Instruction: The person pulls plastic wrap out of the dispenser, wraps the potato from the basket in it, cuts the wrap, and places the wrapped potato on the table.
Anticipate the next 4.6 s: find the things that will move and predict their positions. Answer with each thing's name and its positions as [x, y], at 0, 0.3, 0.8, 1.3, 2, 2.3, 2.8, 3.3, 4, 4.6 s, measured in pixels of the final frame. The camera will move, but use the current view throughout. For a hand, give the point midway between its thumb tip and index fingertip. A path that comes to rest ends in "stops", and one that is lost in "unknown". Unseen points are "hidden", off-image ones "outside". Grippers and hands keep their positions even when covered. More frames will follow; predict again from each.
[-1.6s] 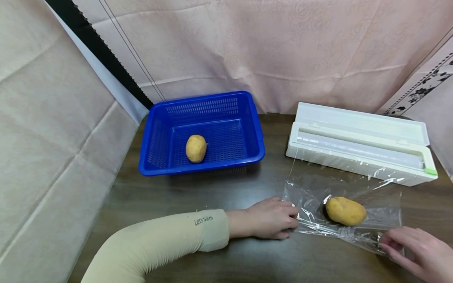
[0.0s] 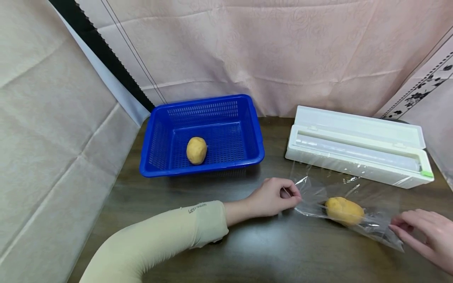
left hand: [298, 201] [300, 191] [297, 187] [295, 190] [329, 204] [338, 213] [336, 212] [337, 209] [335, 210] [338, 205]
right hand: [390, 229] [388, 222] [384, 218] [377, 219] [378, 220] [377, 218] [359, 222] [357, 219] [357, 216] [355, 214]

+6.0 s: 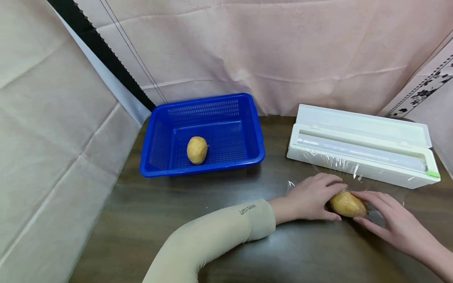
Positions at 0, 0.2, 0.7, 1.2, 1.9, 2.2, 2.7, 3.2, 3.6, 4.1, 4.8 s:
oblong yellow potato: [348, 204] [349, 205] [350, 201] [350, 195] [352, 189] [351, 186] [351, 184] [351, 180] stops
sheet of clear plastic wrap: [350, 198] [351, 198] [352, 195] [352, 191] [353, 187] [353, 185] [353, 183] [352, 180] stops
left hand: [343, 205] [346, 207] [347, 200] [348, 192] [349, 189] [347, 186] [347, 183] stops
right hand: [353, 207] [354, 206] [357, 202] [357, 200] [356, 192] [357, 189] [353, 189] [355, 184] stops

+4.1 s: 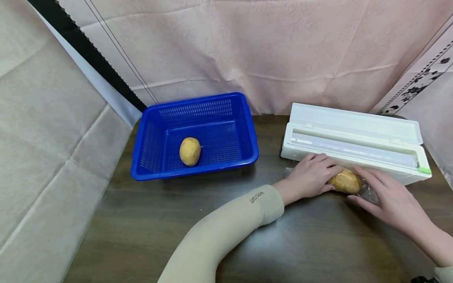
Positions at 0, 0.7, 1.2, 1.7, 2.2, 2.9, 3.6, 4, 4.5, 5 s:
sheet of clear plastic wrap: [345, 181] [345, 181] [346, 183] [348, 185] [323, 174] stops
left hand: [337, 179] [339, 179] [339, 178] [340, 178] [361, 179] [393, 174] [422, 171] [425, 173] [429, 173] [429, 173]
right hand: [348, 183] [350, 184] [358, 180] [374, 180] [417, 165] stops

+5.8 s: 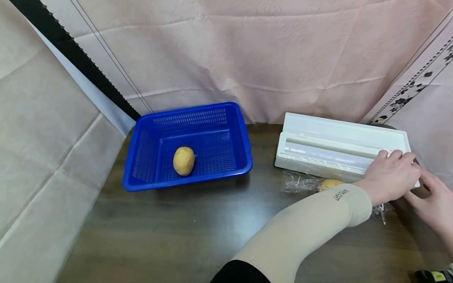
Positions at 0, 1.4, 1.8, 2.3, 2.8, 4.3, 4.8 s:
left hand: [413, 180] [374, 167] [349, 162] [330, 158] [309, 156] [279, 148] [294, 158]

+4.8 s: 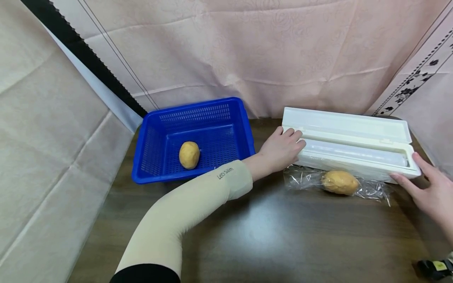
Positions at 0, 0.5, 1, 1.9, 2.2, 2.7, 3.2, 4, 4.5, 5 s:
oblong yellow potato: [340, 182] [340, 182] [340, 182] [339, 200] [339, 204] [342, 204] [341, 204] [345, 202] [343, 199] [341, 197]
sheet of clear plastic wrap: [340, 183] [340, 183] [340, 183] [339, 199] [341, 203] [344, 204] [345, 205] [348, 203] [344, 199] [342, 196]
left hand: [297, 151] [296, 149] [296, 162] [298, 193] [299, 202] [300, 212] [326, 211] [340, 205] [338, 202] [336, 200]
right hand: [404, 163] [404, 163] [405, 176] [392, 208] [396, 219] [393, 230] [400, 210] [351, 203] [349, 201] [347, 199]

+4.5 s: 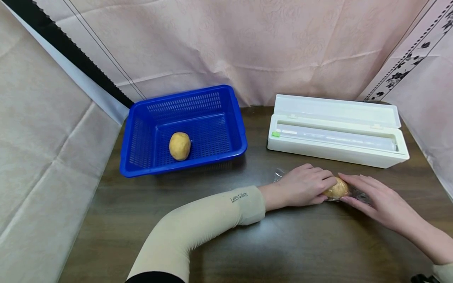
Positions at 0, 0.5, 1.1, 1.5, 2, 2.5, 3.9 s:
oblong yellow potato: [335, 188] [333, 186] [331, 183] stops
sheet of clear plastic wrap: [337, 189] [335, 187] [332, 184] stops
left hand: [329, 190] [328, 188] [327, 184] stops
right hand: [340, 189] [338, 187] [337, 181] stops

